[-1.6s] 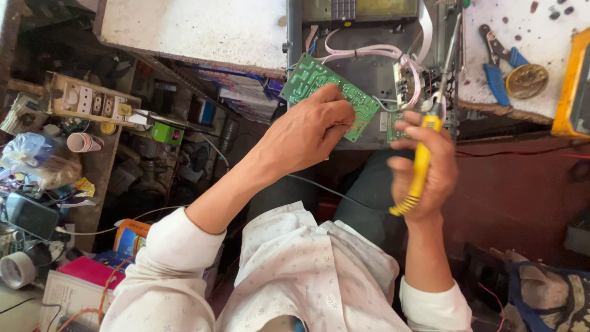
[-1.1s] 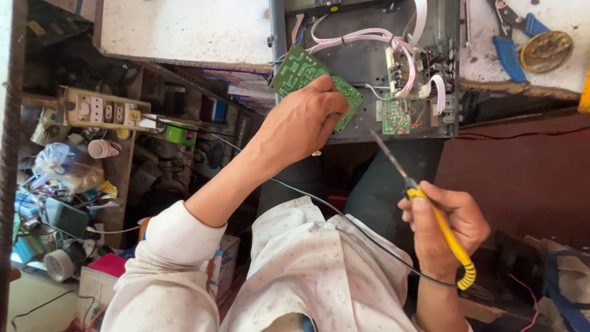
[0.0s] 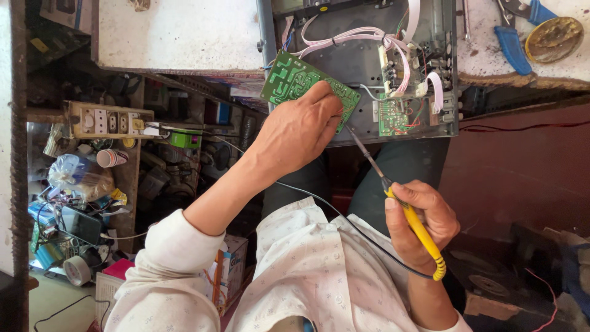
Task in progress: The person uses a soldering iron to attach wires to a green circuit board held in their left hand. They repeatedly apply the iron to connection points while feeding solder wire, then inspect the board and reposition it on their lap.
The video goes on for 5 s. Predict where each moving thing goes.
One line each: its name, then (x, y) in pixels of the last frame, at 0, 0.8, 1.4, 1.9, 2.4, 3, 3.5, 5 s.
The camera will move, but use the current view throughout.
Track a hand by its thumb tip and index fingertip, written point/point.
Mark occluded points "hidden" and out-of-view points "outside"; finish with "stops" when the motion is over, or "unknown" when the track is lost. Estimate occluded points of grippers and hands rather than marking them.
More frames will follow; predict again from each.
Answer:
yellow soldering iron: (395, 195) (420, 188) (373, 126) (370, 123) (413, 144) (436, 190) (407, 187) (400, 188)
multicolored wire bundle with white connector: (324, 138) (331, 117) stops
right hand: (391, 198)/(398, 188) (431, 208)/(436, 182) (346, 132)/(360, 134) (350, 129)/(357, 130) (385, 149)/(396, 148) (453, 215)/(452, 185) (419, 187)/(416, 181) (402, 191)/(403, 182)

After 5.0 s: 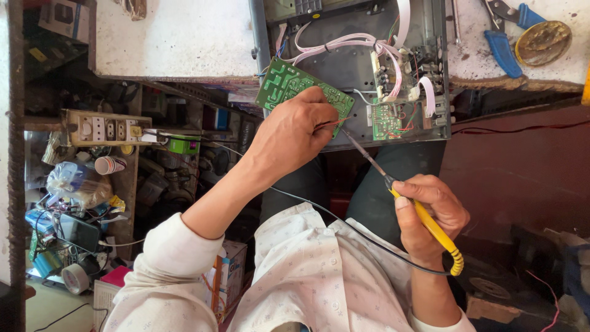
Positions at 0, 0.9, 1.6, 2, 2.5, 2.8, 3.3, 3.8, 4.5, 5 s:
yellow soldering iron: (398, 191) (399, 191) (397, 190) (403, 191) (397, 190) (397, 190) (404, 192) (406, 193) (398, 146) (369, 118)
right hand: (401, 194)/(400, 186) (402, 193)/(401, 185) (400, 194)/(400, 186) (405, 193)/(405, 187) (401, 193)/(401, 186) (402, 192)/(402, 186) (406, 194)/(407, 187) (409, 197)/(410, 189) (372, 158)/(378, 151) (340, 129)/(347, 133)

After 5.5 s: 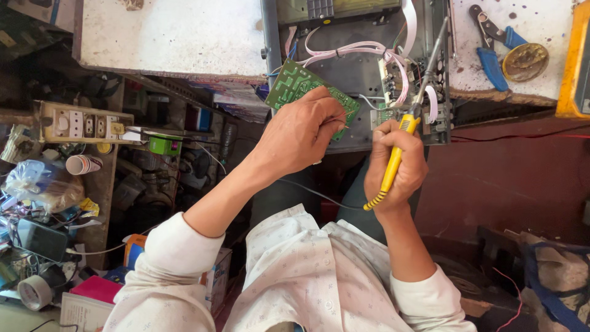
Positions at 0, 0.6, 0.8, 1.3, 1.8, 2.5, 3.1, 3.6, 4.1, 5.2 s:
yellow soldering iron: (408, 124) (390, 119) (391, 118) (387, 120) (589, 119) (589, 68) (409, 131) (403, 132) (456, 136) (550, 285)
round yellow flux tin: (525, 62) (525, 62) (525, 62) (525, 62) (525, 62) (549, 60) (365, 138) (361, 137) (401, 133) (528, 52)
right hand: (377, 132)/(385, 137) (353, 134)/(368, 132) (356, 134)/(370, 132) (352, 135)/(369, 133) (521, 104)/(549, 112) (529, 85)/(574, 61) (347, 150)/(388, 142) (342, 152)/(379, 145) (376, 142)/(426, 144) (540, 195)/(523, 190)

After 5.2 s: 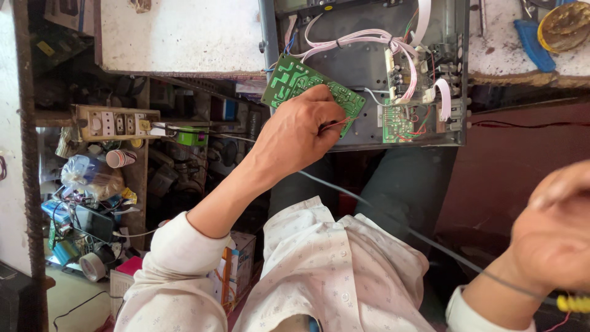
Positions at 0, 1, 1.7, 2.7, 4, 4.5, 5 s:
yellow soldering iron: (576, 303) (411, 195) (402, 199) (414, 203) (477, 174) (369, 197) (380, 182)
large green circuit board: (313, 93) (314, 94) (313, 94) (312, 95) (300, 102) (309, 99) (311, 102)
multicolored wire bundle with white connector: (334, 124) (337, 125) (335, 126) (333, 126) (327, 132) (345, 132) (334, 172)
left hand: (337, 128)/(340, 122) (340, 129)/(342, 122) (336, 127)/(341, 123) (335, 129)/(341, 123) (326, 135)/(326, 132) (335, 134)/(335, 132) (334, 136)/(331, 135)
right hand: (572, 200)/(553, 192) (416, 197)/(421, 191) (407, 199)/(410, 196) (422, 203)/(426, 201) (441, 185)/(448, 177) (312, 192)/(339, 202) (330, 176)/(354, 190)

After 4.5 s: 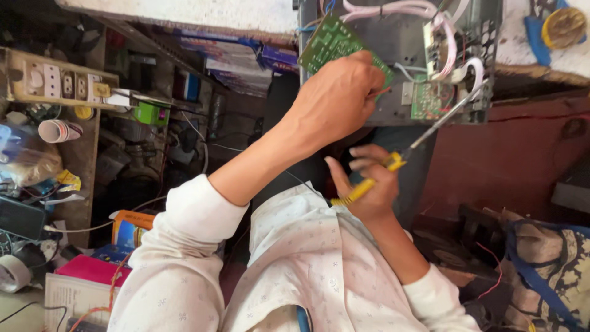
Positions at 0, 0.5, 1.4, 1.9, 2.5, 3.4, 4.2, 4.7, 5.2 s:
yellow soldering iron: (394, 161) (401, 149) (411, 160) (411, 159) (412, 158) (410, 157) (409, 157) (523, 67) outside
large green circuit board: (345, 56) (348, 58) (351, 54) (353, 52) (354, 49) (353, 49) (356, 50) (361, 51) (362, 44)
multicolored wire bundle with white connector: (378, 94) (358, 137) (382, 142) (382, 141) (384, 140) (383, 139) (374, 136) (389, 90) hidden
small green circuit board with ribbon cables: (435, 48) (435, 48) (435, 48) (435, 48) (435, 48) (435, 48) (435, 48) (435, 48) (484, 30)
left hand: (366, 96)/(367, 94) (366, 98)/(364, 96) (385, 87)/(384, 79) (387, 85)/(386, 77) (387, 86)/(385, 78) (384, 86)/(380, 81) (386, 87)/(384, 79) (380, 95)/(382, 90) (362, 97)/(381, 87)
right hand: (329, 159)/(365, 166) (347, 144)/(375, 156) (362, 155)/(386, 167) (360, 155)/(386, 168) (361, 154)/(386, 166) (360, 154)/(385, 165) (355, 153)/(382, 164) (437, 81)/(479, 82) (524, 18)/(555, 44)

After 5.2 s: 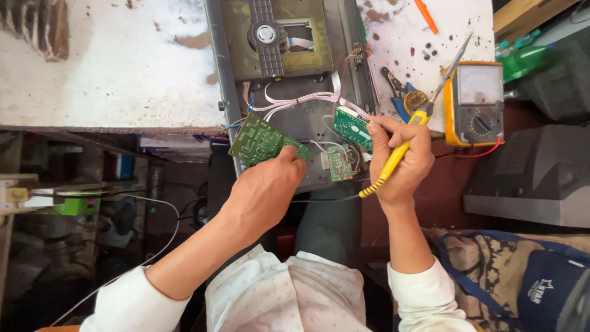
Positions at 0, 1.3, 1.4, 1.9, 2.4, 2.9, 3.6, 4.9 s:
yellow soldering iron: (418, 120) (383, 148) (386, 156) (362, 149) (380, 129) (383, 130) (464, 183) (446, 232)
large green circuit board: (268, 145) (274, 145) (272, 146) (275, 152) (287, 150) (289, 146) (293, 139) (297, 136)
multicolored wire bundle with white connector: hidden (309, 175) (307, 174) (307, 190) (322, 167) (322, 155) (323, 149) (320, 147)
small green circuit board with ribbon cables: (353, 127) (337, 129) (334, 123) stops
left hand: (278, 186)/(292, 176) (287, 188)/(297, 177) (285, 188)/(298, 173) (299, 191)/(302, 172) (314, 175)/(315, 161) (318, 161)/(320, 154) (319, 142)/(320, 138) (314, 138)/(313, 135)
right hand: (373, 123)/(396, 139) (339, 151)/(363, 165) (339, 155)/(363, 169) (327, 165)/(346, 169) (334, 148)/(366, 148) (342, 144)/(365, 151) (496, 232)/(465, 188) (465, 239)/(457, 236)

